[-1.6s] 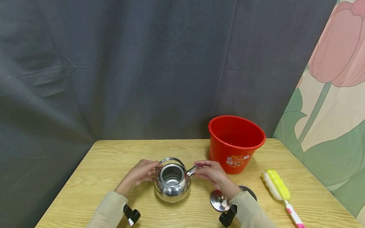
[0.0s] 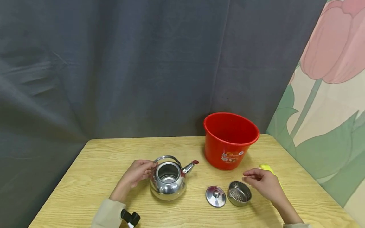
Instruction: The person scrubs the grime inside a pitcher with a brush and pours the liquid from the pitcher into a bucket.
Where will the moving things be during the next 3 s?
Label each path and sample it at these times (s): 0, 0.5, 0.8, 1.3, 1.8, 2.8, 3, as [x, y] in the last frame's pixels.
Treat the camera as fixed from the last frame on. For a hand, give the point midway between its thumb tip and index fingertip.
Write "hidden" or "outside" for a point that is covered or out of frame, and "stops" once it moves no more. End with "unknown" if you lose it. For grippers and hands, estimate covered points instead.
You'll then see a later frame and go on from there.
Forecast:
perforated metal tea strainer: [240, 193] [240, 193] [239, 193] [239, 193] [237, 190] [217, 175] hidden
right hand: [246, 177] [251, 185] [249, 187] [250, 188] [250, 185] [232, 170] unknown

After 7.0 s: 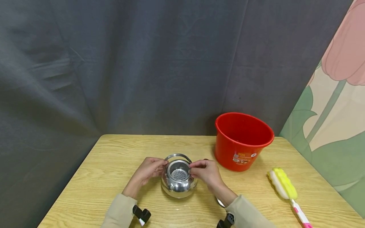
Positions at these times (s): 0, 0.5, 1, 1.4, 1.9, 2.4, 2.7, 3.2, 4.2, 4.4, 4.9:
round metal teapot lid: [220, 202] [220, 202] [220, 202] [220, 202] [220, 202] [220, 202] [222, 192] [223, 193] [220, 179] [217, 179] [203, 173]
right hand: [193, 169] [194, 165] [208, 168] [222, 174] [233, 186] [230, 193] [229, 196] [230, 197] [228, 183] [225, 182] [213, 175]

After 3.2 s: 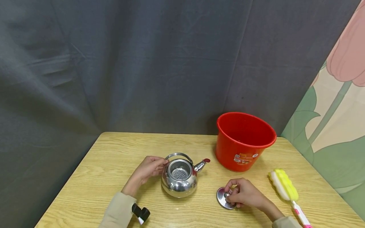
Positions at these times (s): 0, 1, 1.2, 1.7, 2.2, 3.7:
round metal teapot lid: [226, 198] [224, 185] [222, 184] [208, 179] [188, 174] hidden
right hand: [230, 197] [229, 184] [226, 182] [214, 176] [195, 170] unknown

